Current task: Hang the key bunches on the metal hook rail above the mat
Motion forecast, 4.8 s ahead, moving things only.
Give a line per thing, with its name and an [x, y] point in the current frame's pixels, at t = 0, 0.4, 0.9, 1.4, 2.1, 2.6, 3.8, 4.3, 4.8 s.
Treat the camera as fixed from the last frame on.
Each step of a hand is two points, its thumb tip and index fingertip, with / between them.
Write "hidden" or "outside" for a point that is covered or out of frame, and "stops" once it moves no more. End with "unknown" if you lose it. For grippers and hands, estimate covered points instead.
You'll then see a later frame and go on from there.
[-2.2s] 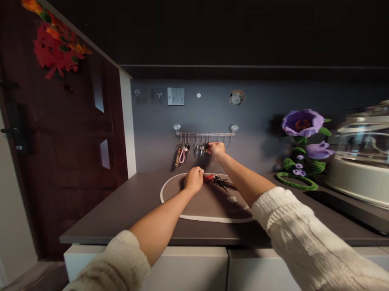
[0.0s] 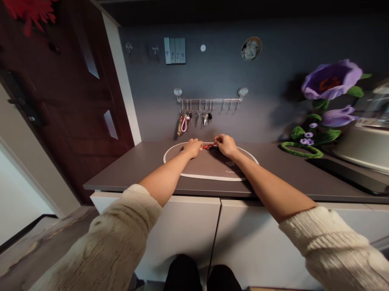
key bunch with red strap: [207, 147] [205, 147] [202, 146] [201, 141] [205, 142] [207, 139] [218, 116] [214, 117] [214, 118]
left hand: [201, 149]/[202, 149] [198, 150]/[197, 151] [198, 140]/[199, 142] [199, 132]/[199, 134] [205, 130]/[204, 131] [203, 129]/[203, 131] [207, 139]/[207, 142] stops
right hand: [217, 142]/[213, 141] [216, 143]/[212, 141] [215, 143]/[212, 142] [211, 142]/[209, 141] [205, 139]/[204, 138] [206, 137]/[206, 138] [217, 111]/[217, 112] [213, 112]/[212, 112] unknown

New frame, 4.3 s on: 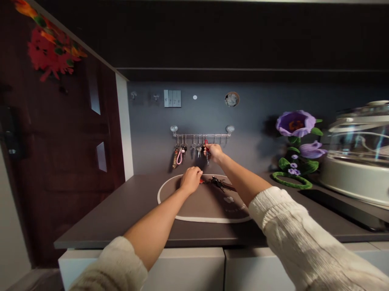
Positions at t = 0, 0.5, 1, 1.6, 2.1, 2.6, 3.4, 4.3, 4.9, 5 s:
key bunch with dark brown strap: [225, 185] [225, 185] [225, 185] [225, 185] [225, 185] [225, 185] [218, 186] [218, 181] [219, 178] [220, 178]
left hand: [201, 171]/[202, 174] [201, 171]/[202, 174] [201, 171]/[201, 174] [201, 175]/[202, 177] [213, 181]/[215, 179] [212, 182]/[214, 181] [209, 173]/[212, 173] [211, 165]/[209, 167] stops

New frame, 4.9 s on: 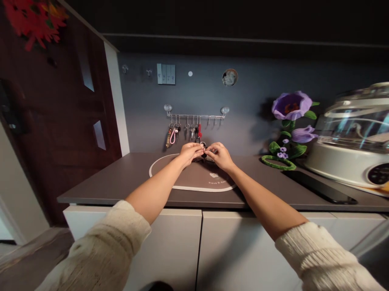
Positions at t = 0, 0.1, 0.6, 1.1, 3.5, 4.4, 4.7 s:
key bunch with dark brown strap: [204, 152] [205, 152] [207, 152] [207, 154] [210, 134] [207, 136] [207, 136]
right hand: [205, 151]/[206, 152] [206, 151]/[206, 152] [210, 149]/[209, 150] [209, 147]/[209, 148] [211, 125]/[211, 129] [215, 136]/[216, 133] [211, 148]/[210, 147]

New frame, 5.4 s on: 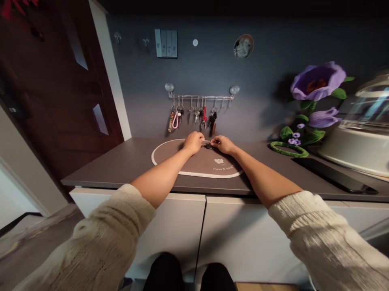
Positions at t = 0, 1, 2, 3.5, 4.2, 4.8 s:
key bunch with black-headed keys: [208, 145] [213, 142] [212, 139] [221, 124] [225, 112] [223, 116]
left hand: [202, 139]/[204, 141] [207, 140]/[210, 141] [209, 133]/[209, 137] [205, 131]/[207, 135] [202, 132]/[204, 135] [201, 131]/[203, 134]
right hand: [211, 144]/[210, 145] [212, 134]/[215, 136] [210, 131]/[213, 135] [222, 120]/[225, 123] [226, 107]/[227, 108] [225, 113]/[225, 114]

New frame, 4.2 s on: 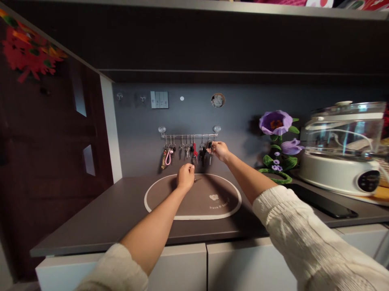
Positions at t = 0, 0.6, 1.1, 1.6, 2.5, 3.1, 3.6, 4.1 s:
left hand: [193, 166]/[195, 170] [192, 166]/[194, 168] [191, 165]/[193, 168] [187, 165]/[189, 167] [184, 174]/[186, 175] [187, 176]/[190, 175] [190, 174]/[191, 174] [189, 169]/[191, 171]
right hand: [211, 142]/[212, 144] [211, 147]/[211, 148] [209, 149]/[210, 149] [212, 149]/[212, 150] [196, 179]/[196, 180] [194, 179]/[194, 180] [194, 173]/[192, 175] [193, 171]/[193, 171]

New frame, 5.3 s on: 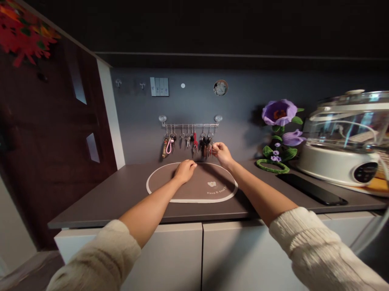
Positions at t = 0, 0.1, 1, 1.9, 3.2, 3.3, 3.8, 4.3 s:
key bunch with red-orange tag: [212, 150] [215, 147] [215, 140] [215, 139] [215, 139] [215, 139] [216, 140] [212, 137]
key bunch with pink loop: [168, 145] [168, 145] [168, 145] [168, 145] [168, 145] [168, 145] [170, 143] [178, 145]
left hand: [195, 165]/[196, 168] [196, 165]/[197, 169] [196, 166]/[197, 169] [193, 167]/[195, 167] [179, 181]/[165, 152] [175, 169]/[163, 148] [176, 142]/[167, 139] [180, 133]/[175, 135]
right hand: [212, 144]/[214, 147] [215, 140]/[217, 143] [216, 137]/[216, 136] [216, 148]/[218, 150] [204, 177]/[209, 154] [206, 166]/[211, 150] [207, 140]/[217, 138] [199, 136]/[209, 136]

